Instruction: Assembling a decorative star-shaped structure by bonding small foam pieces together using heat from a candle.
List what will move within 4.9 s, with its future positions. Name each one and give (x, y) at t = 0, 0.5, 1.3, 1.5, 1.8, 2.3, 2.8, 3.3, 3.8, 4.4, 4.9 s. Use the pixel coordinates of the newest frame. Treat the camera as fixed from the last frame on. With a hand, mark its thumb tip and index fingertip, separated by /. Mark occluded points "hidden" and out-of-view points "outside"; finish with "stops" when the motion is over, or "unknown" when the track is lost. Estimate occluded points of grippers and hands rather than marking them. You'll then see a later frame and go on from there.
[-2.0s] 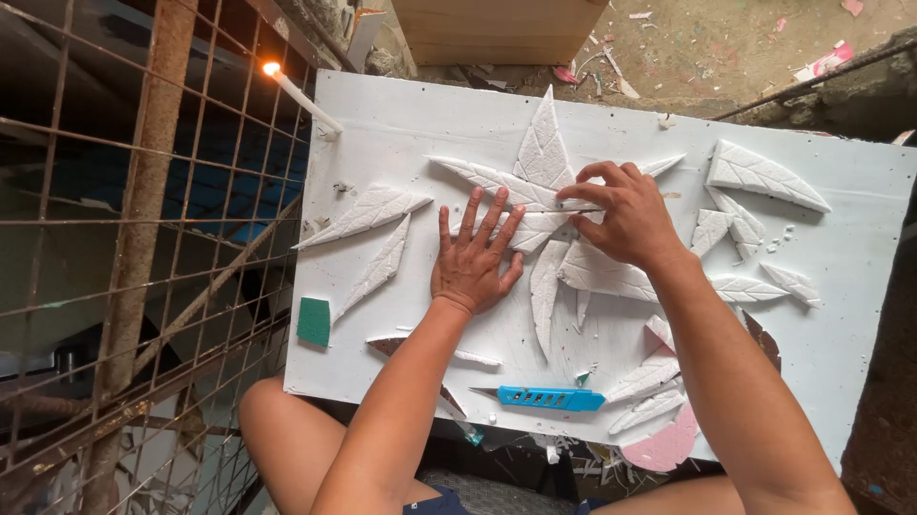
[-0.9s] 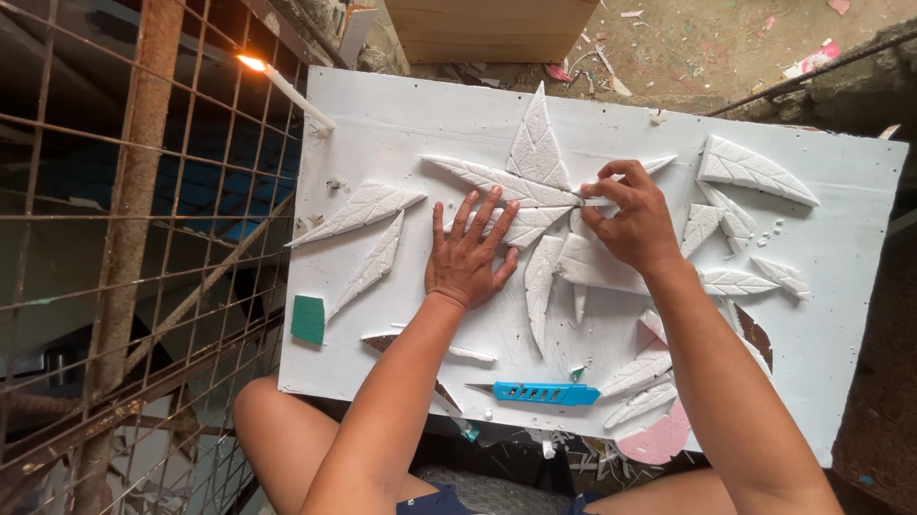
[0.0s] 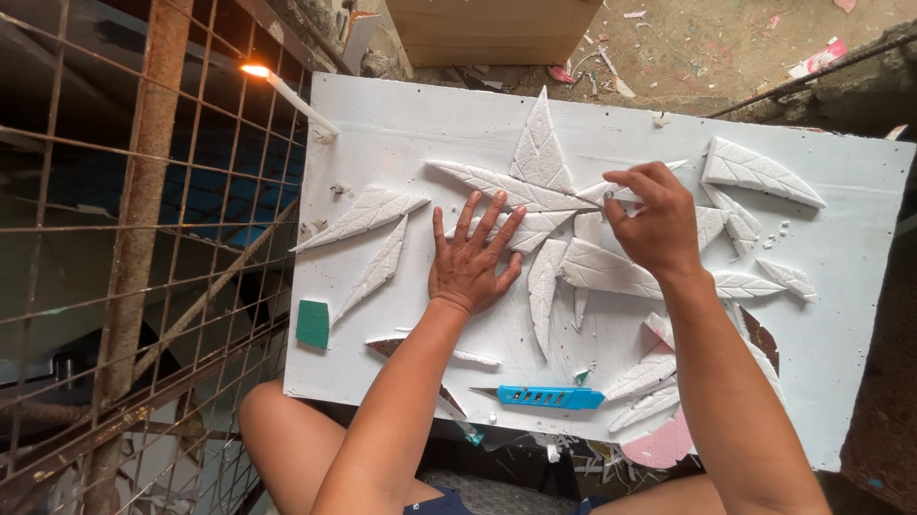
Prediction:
translucent glue stick: (625, 196) (610, 226) (633, 211) (565, 129) (354, 68) (305, 74) (304, 70) (560, 178) (631, 208) (662, 247) (647, 239)
narrow white foam leaf: (586, 236) (581, 236) (589, 225) (589, 225) (589, 225) (589, 225) (589, 225) (594, 234) (600, 244) (604, 263) (607, 262)
left hand: (515, 256)/(526, 210) (515, 256)/(527, 211) (514, 256)/(528, 210) (515, 256)/(526, 209) (517, 257)/(515, 216) (522, 246)/(522, 196) (516, 238)/(518, 189) (512, 256)/(526, 207) (513, 254)/(520, 209) (619, 277)/(612, 247) (614, 273)/(607, 244)
right hand: (611, 196)/(607, 174) (579, 231)/(606, 223) (626, 205)/(628, 201) (578, 141)/(568, 125) (374, 76)/(374, 69) (324, 91)/(324, 74) (326, 83)/(330, 80) (542, 176)/(562, 169) (594, 230)/(623, 239) (623, 257)/(640, 269) (658, 241)/(655, 233)

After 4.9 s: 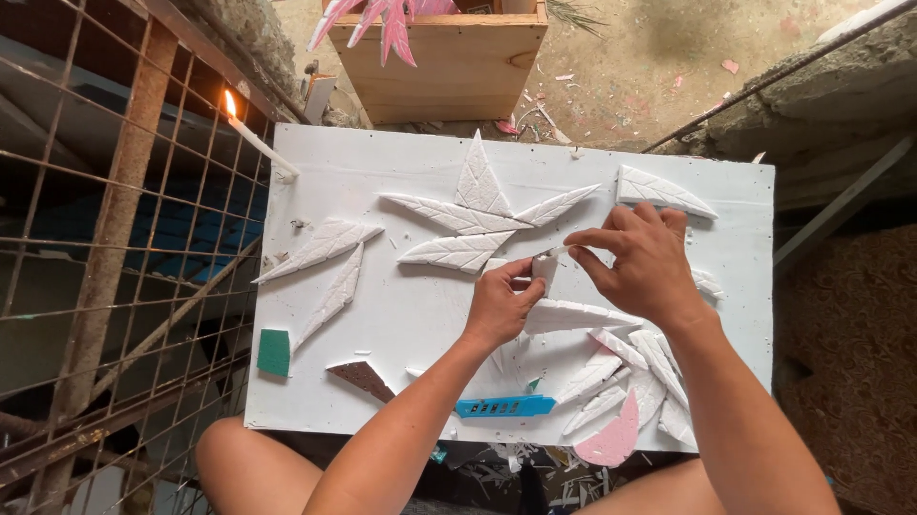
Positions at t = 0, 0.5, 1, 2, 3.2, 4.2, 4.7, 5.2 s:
translucent glue stick: (566, 249) (556, 254) (571, 252) (565, 265) (544, 248) (554, 220) (552, 219) (599, 229)
narrow white foam leaf: (543, 276) (547, 279) (545, 277) (542, 267) (525, 258) stops
left hand: (547, 282)/(540, 260) (551, 286)/(547, 261) (549, 284)/(544, 260) (531, 263)/(530, 252) (519, 239)/(518, 219) stops
right hand: (574, 249)/(573, 243) (574, 248)/(573, 253) (588, 247)/(581, 248) (535, 275)/(558, 257) (526, 257)/(540, 243) (536, 234)/(540, 216) (536, 233)/(538, 220) (596, 234)/(588, 218)

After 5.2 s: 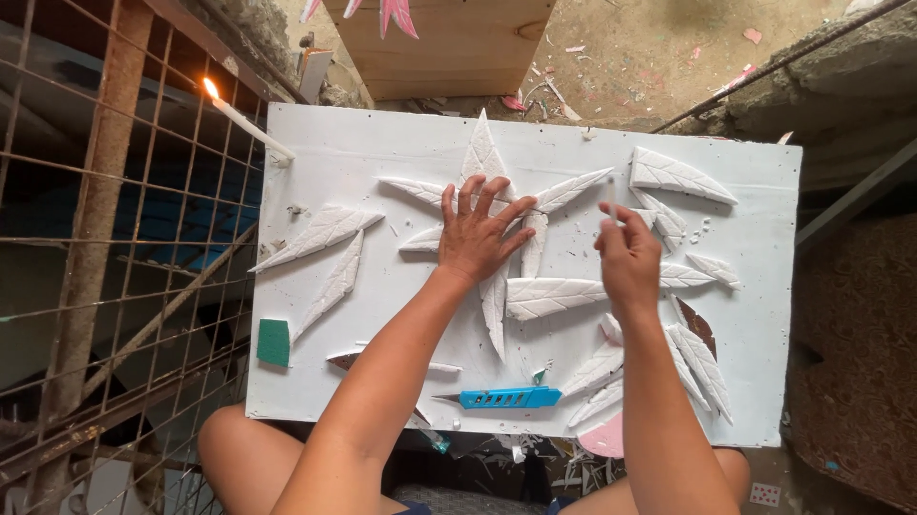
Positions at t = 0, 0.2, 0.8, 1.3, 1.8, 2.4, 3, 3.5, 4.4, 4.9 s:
translucent glue stick: (612, 219) (624, 224) (597, 213) (547, 267) (525, 298) (502, 331) (525, 306) (583, 258) (514, 222) (577, 223)
long wide white foam leaf: (559, 296) (559, 296) (559, 296) (536, 297) (567, 298) (618, 285) (618, 285) (598, 271) (527, 231) (527, 228)
left hand: (532, 229)/(528, 205) (534, 229)/(530, 200) (476, 270)/(465, 230) (483, 279)/(472, 241) (487, 279)/(473, 241) (478, 274)/(478, 237) (482, 278)/(477, 236) (486, 282)/(476, 239) (489, 281)/(475, 239) (487, 280)/(484, 238)
right hand: (608, 224)/(600, 207) (621, 241)/(608, 228) (599, 220)/(594, 205) (521, 285)/(541, 264) (562, 324)/(563, 281) (488, 336)/(505, 318) (513, 317)/(522, 290) (587, 292)/(593, 260) (517, 249)/(512, 218) (561, 253)/(569, 217)

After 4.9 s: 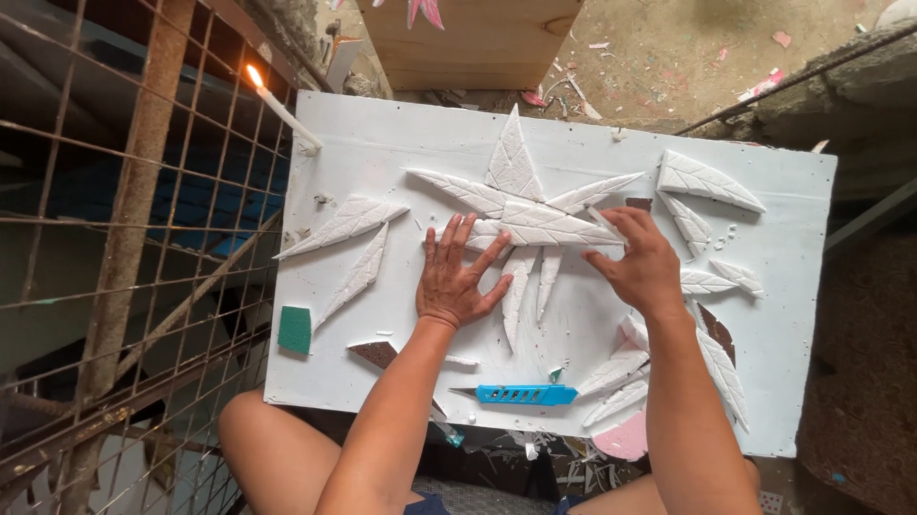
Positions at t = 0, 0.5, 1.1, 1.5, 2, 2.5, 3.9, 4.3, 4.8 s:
translucent glue stick: (606, 225) (620, 244) (658, 221) (648, 260) (605, 254) (588, 237) (578, 325) (562, 348) (564, 343)
long wide white foam leaf: (555, 227) (574, 237) stops
small foam wedge with a brown side: (639, 206) (639, 206) (641, 220) (638, 267) (594, 293) (607, 296) stops
right hand: (588, 254)/(598, 218) (614, 262)/(617, 237) (634, 226)/(658, 222) (621, 284)/(650, 275) (589, 269)/(606, 258) (578, 264)/(584, 230) (574, 311)/(596, 295) (565, 325)/(583, 321) (701, 208)/(711, 164)

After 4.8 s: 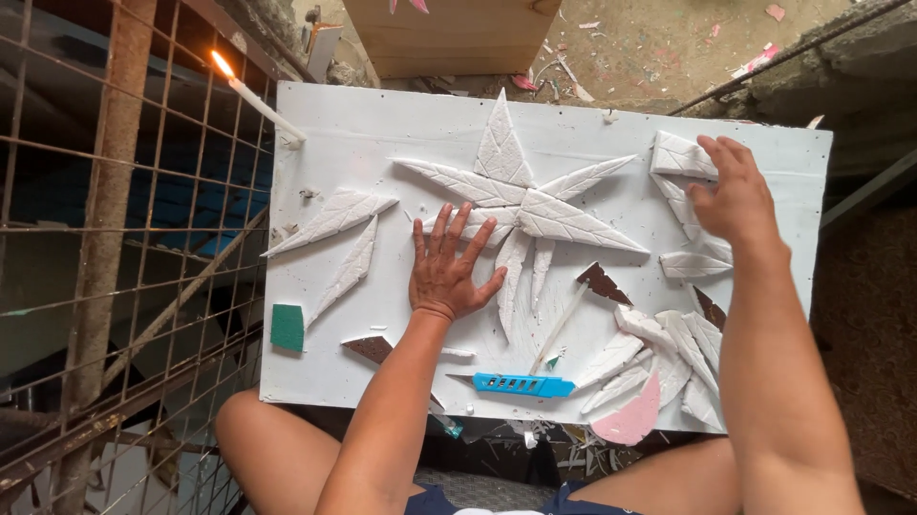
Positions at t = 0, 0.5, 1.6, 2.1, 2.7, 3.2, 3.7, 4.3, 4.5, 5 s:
broad curved white foam leaf: (688, 159) (585, 139) (537, 160) (543, 158) (543, 158) (529, 167) (529, 178) stops
right hand: (694, 188)/(703, 142) (604, 152)/(576, 124) (565, 165)/(534, 137) (541, 237)/(546, 201) (638, 238)/(642, 216) (560, 176)/(528, 150) (556, 178)/(525, 163) (565, 174)/(529, 164) (564, 176)/(524, 169) (530, 182)/(513, 153)

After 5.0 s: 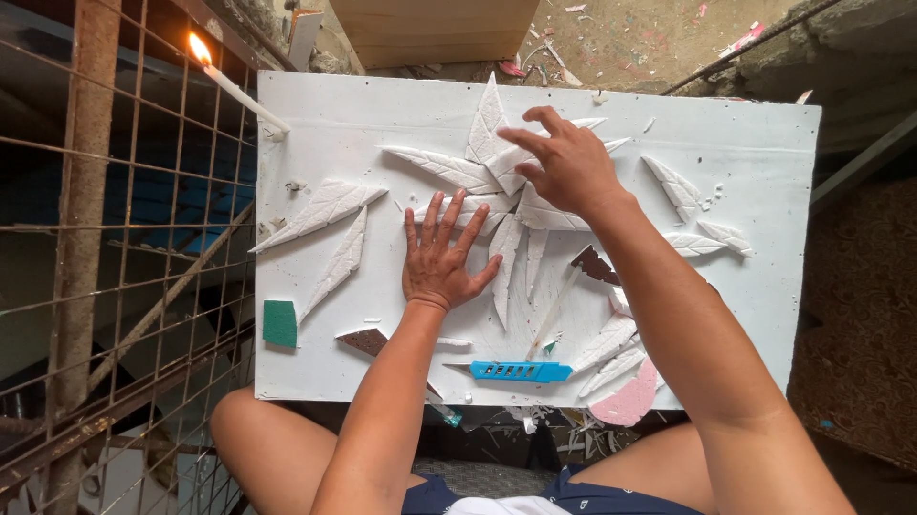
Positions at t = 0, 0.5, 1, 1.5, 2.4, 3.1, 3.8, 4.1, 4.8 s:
long wide white foam leaf: (563, 213) (563, 213) (568, 214) (566, 216) (554, 222) (541, 225) (548, 232) (547, 229) (635, 222)
broad curved white foam leaf: (519, 160) (539, 144) stops
right hand: (520, 165)/(502, 136) (530, 259)/(549, 252) (556, 235)/(559, 199) (554, 234)/(559, 202) (538, 239)/(546, 203) (526, 240)/(527, 206) (530, 243)/(544, 213) (531, 237)/(544, 207) (376, 211)/(376, 177)

